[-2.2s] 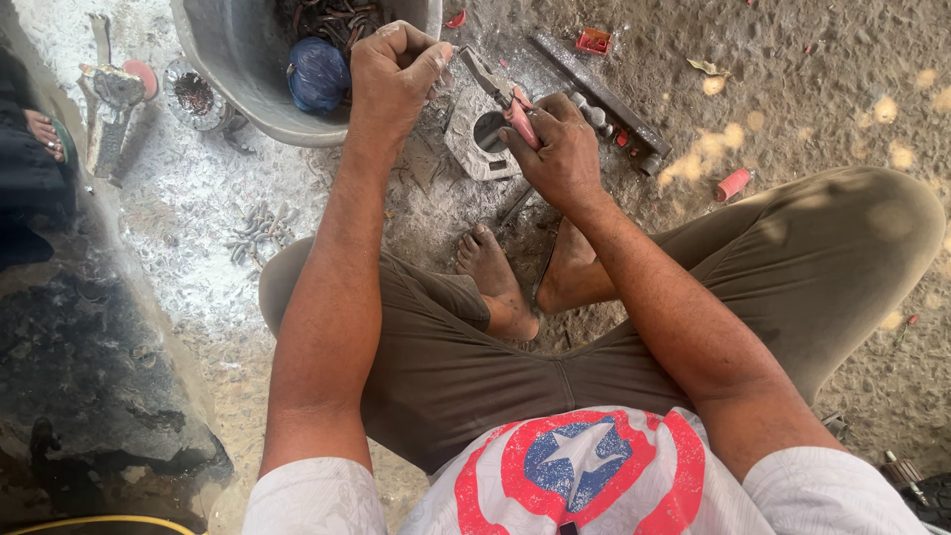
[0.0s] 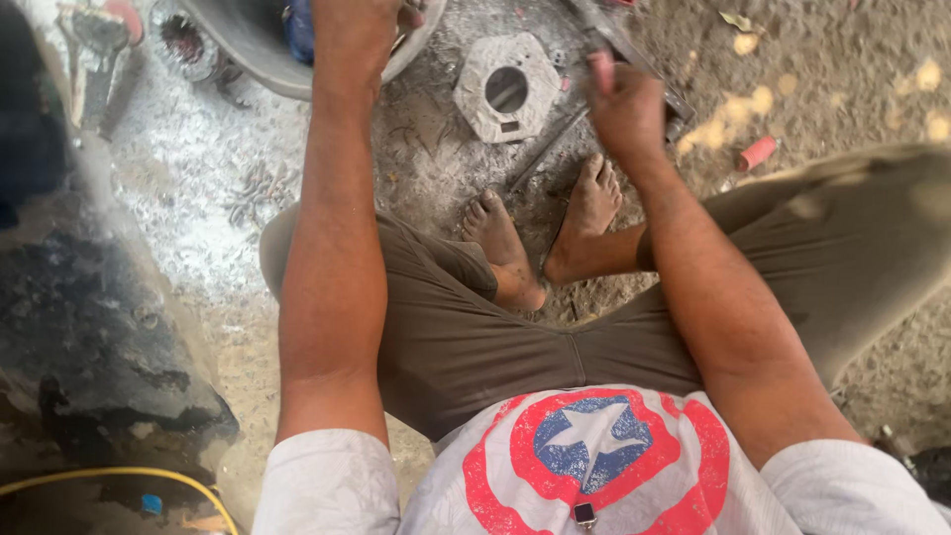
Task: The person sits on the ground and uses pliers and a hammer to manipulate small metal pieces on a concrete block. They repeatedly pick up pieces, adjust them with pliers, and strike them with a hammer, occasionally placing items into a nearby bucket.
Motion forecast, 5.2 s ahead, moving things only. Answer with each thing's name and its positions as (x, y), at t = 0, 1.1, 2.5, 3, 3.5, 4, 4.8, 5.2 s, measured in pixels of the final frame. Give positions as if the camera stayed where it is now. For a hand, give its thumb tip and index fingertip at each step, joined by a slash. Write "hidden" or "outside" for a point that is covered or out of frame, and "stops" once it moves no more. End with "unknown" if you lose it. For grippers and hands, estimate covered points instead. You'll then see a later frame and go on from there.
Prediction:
pliers with pink-red handles: (597, 56) (535, 63) (534, 68) (529, 69) (524, 77) (526, 137) (533, 113) (517, 136)
left hand: outside (464, 16)/(462, 20) (467, 28)/(468, 17) (464, 35)/(466, 19) (460, 26)/(454, 22) outside (472, 3)/(477, 15) (472, 4)/(475, 13)
right hand: (589, 80)/(591, 91) (528, 97)/(552, 91) (527, 100)/(557, 98) (525, 101)/(552, 94) (521, 106)/(545, 119) (516, 170)/(527, 182) (521, 153)/(539, 167) (514, 175)/(530, 181)

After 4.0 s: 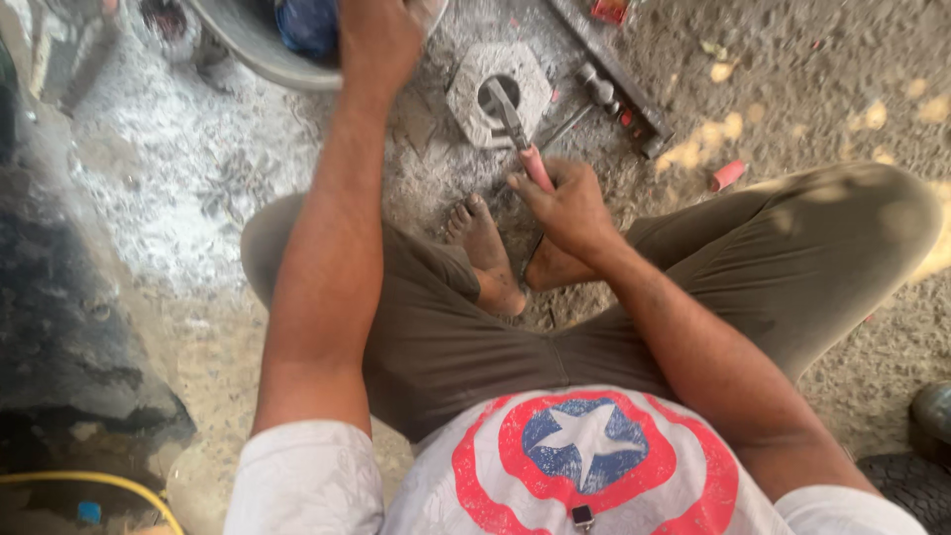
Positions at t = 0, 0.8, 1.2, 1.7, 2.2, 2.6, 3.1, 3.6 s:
pliers with pink-red handles: (525, 146) (533, 123) (513, 144) (527, 221) (532, 206) stops
ball-peen hammer with metal handle: (576, 116) (576, 116) (576, 116) (576, 116) (564, 51) (574, 54) outside (421, 4)
left hand: outside (480, 12)/(483, 24) (480, 12)/(481, 22) (473, 42)/(471, 43) (505, 71)/(487, 59) (484, 46)/(484, 41) (473, 43)/(481, 35) (476, 53)/(482, 43)
right hand: (510, 176)/(519, 189) (516, 160)/(531, 175) (505, 181)/(519, 188) (522, 200)/(541, 202) (532, 134)/(559, 138) (580, 95)/(576, 112) (528, 90)/(538, 74) (519, 98)/(528, 70)

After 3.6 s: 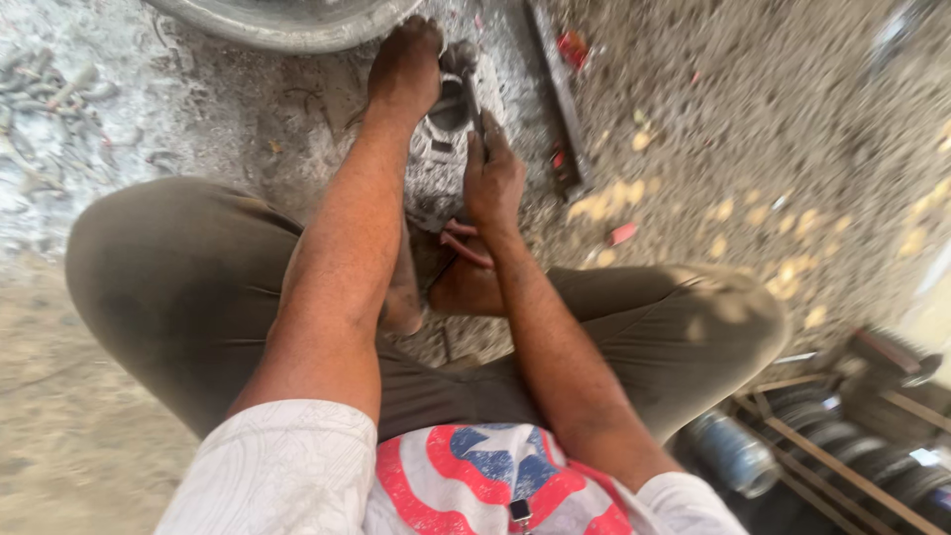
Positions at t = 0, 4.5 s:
ball-peen hammer with metal handle: (474, 107) (496, 103)
left hand: (428, 51)/(438, 42) (453, 55)/(448, 35)
right hand: (469, 127)/(485, 99) (485, 102)/(499, 77)

